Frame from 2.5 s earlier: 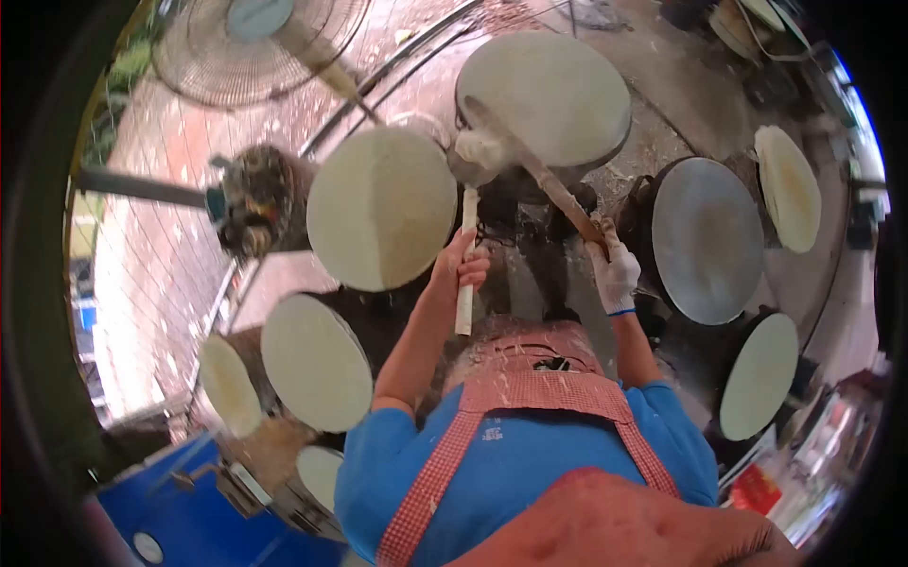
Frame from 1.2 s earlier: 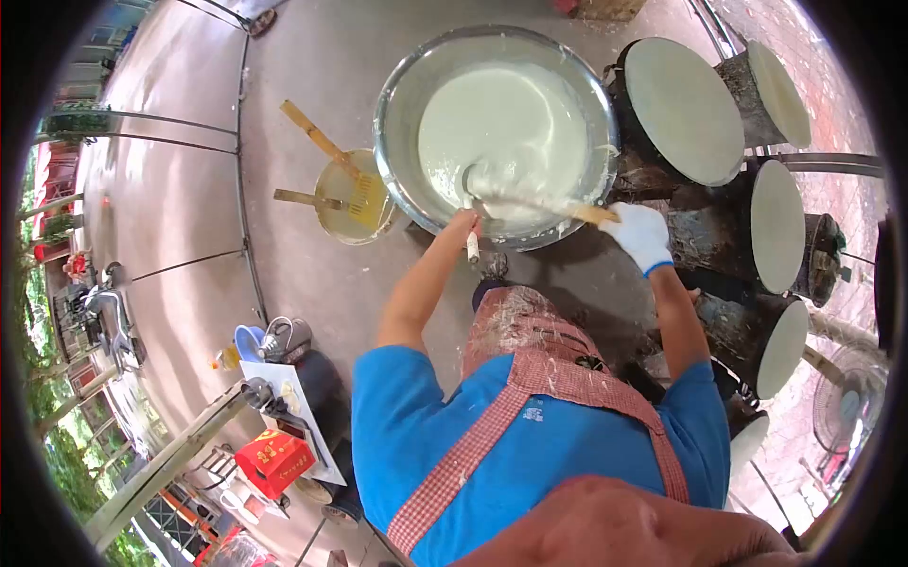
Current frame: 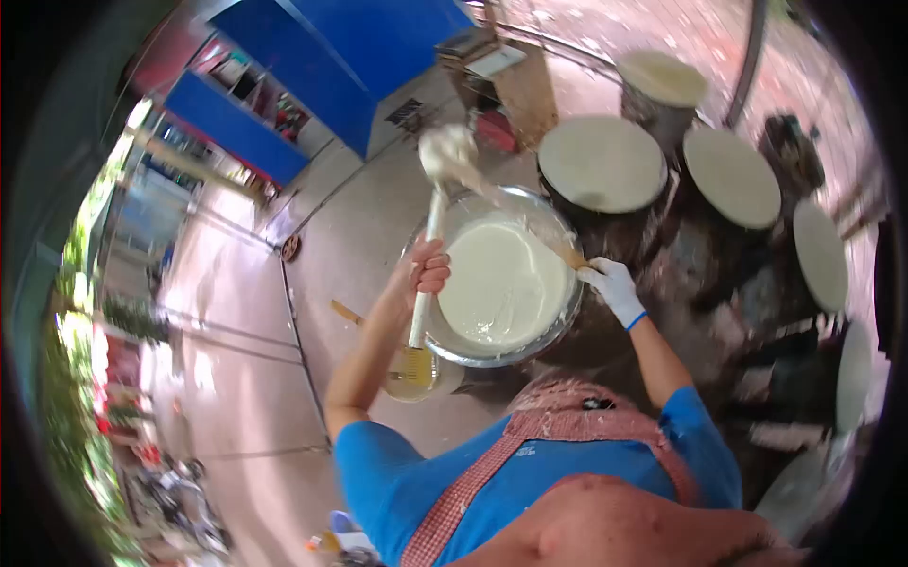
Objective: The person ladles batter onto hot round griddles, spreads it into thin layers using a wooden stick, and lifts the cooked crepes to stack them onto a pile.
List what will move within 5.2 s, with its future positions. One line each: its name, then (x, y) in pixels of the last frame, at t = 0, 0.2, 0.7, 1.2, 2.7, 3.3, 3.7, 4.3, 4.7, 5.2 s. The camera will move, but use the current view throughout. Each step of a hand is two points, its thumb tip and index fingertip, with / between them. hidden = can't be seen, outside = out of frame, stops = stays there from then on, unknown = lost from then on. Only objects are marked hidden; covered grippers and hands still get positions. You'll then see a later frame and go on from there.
ladle with pale wooden handle: (436, 220) (512, 215) (759, 395) (791, 516) (815, 427) (794, 397) (792, 396) (778, 376) (782, 385) (770, 350)
long flat wooden stick: (518, 217) (604, 255) (725, 465) (768, 551) (782, 531) (792, 521) (792, 515) (790, 516) (766, 515) (722, 546)
left hand: (432, 233)/(431, 236) (502, 232)/(504, 241) (754, 387)/(757, 399) (787, 517)/(792, 516) (802, 414)/(817, 417) (782, 403)/(785, 394) (779, 405)/(781, 396) (769, 385)/(766, 377) (776, 385)/(767, 394) (768, 346)/(763, 349)
right hand: (585, 273)/(590, 275) (650, 324)/(656, 323) (688, 521)/(682, 523) (730, 560)/outside (766, 541)/(764, 538) (764, 545)/(762, 540) (764, 546)/(763, 542) (766, 550)/(766, 545) (741, 561)/(744, 554) outside

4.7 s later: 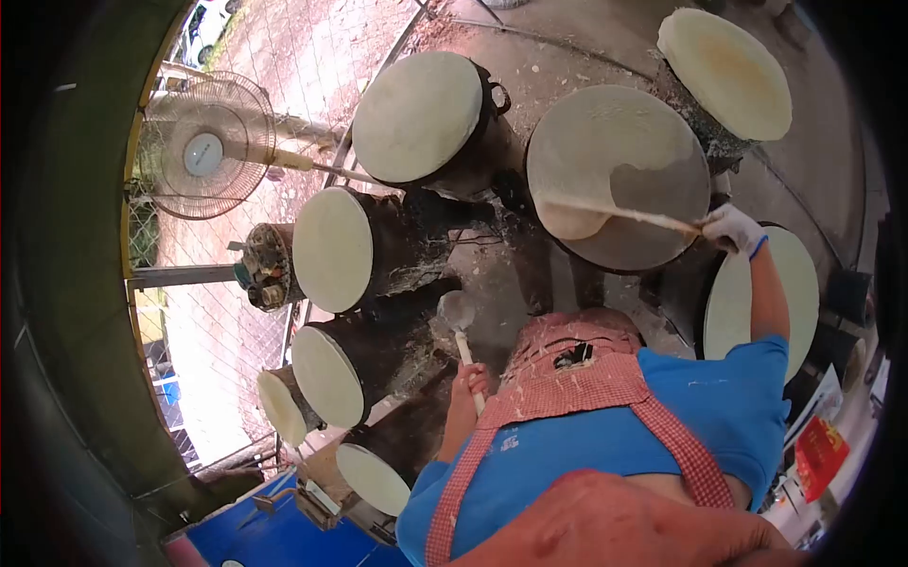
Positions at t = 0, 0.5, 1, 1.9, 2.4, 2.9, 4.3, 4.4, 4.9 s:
ladle with pale wooden handle: (464, 346) (442, 355) (417, 362) (431, 360) (464, 350) (467, 346) (556, 241) (571, 249) (521, 337)
long flat wooden stick: (627, 214) (677, 280) (609, 295) (657, 258) (642, 259) (667, 231) (649, 275) (623, 276) (613, 300)
left hand: (466, 369)/(480, 372) (439, 361)/(444, 370) (415, 377)/(413, 389) (428, 384)/(441, 371) (453, 361)/(449, 373) (464, 368)/(462, 379) (568, 250)/(555, 256) (576, 259)/(563, 267) (516, 342)/(535, 340)
right hand: (697, 225)/(687, 217) (729, 344)/(727, 343) (602, 350)/(609, 342) (639, 306)/(646, 300) (648, 310)/(654, 302) (670, 263)/(670, 251) (651, 327)/(660, 323) (625, 331)/(632, 326) (605, 387)/(629, 376)

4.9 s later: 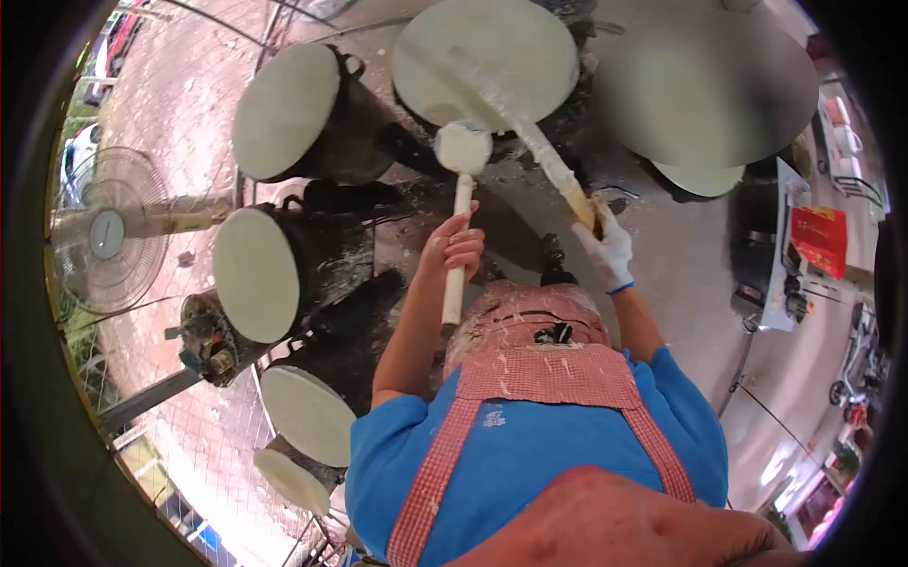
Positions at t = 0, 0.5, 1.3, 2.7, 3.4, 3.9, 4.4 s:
ladle with pale wooden handle: (463, 206) (532, 259) (472, 242) (442, 239) (436, 430) (463, 416) (446, 430)
long flat wooden stick: (532, 139) (595, 100) outside outside (341, 392) (373, 416) (240, 470)
thin round crepe: (688, 128) (688, 128) (757, 53) outside outside hidden hidden
thin round crepe: (308, 414) (308, 414) (308, 414) (308, 414) (308, 414) (308, 414) (275, 437)
left hand: (461, 215)/(478, 201) (522, 278)/(541, 269) (467, 265)/(478, 252) (452, 247)/(452, 227) (449, 429)/(447, 425) (476, 412)/(461, 410) (459, 424)/(443, 425)
right hand: (580, 225)/(595, 202) (645, 166)/(658, 161) (776, 21)/(782, 20) outside (339, 341)/(327, 340) (322, 389)/(321, 391) (234, 425)/(228, 421)

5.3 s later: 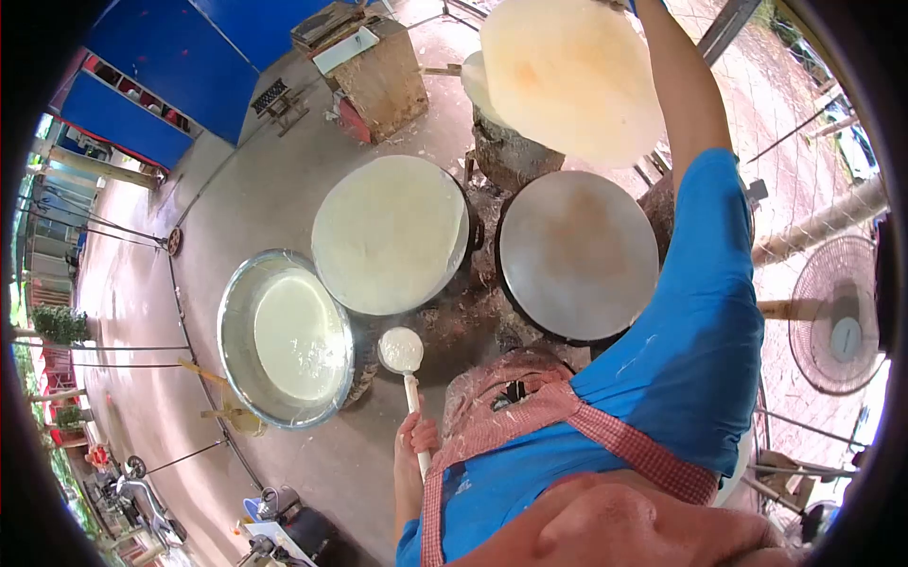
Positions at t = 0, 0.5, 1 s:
ladle with pale wooden handle: (411, 390) (415, 385) (379, 396)
long flat wooden stick: (617, 106) (605, 96) (531, 64)
thin round crepe: (572, 74) (530, 86) (519, 85)
left hand: (414, 414)/(420, 397) (419, 411)/(425, 393) (381, 411)/(388, 394)
right hand: outside/(603, 2) (589, 102)/(583, 111) (551, 112)/(549, 112)

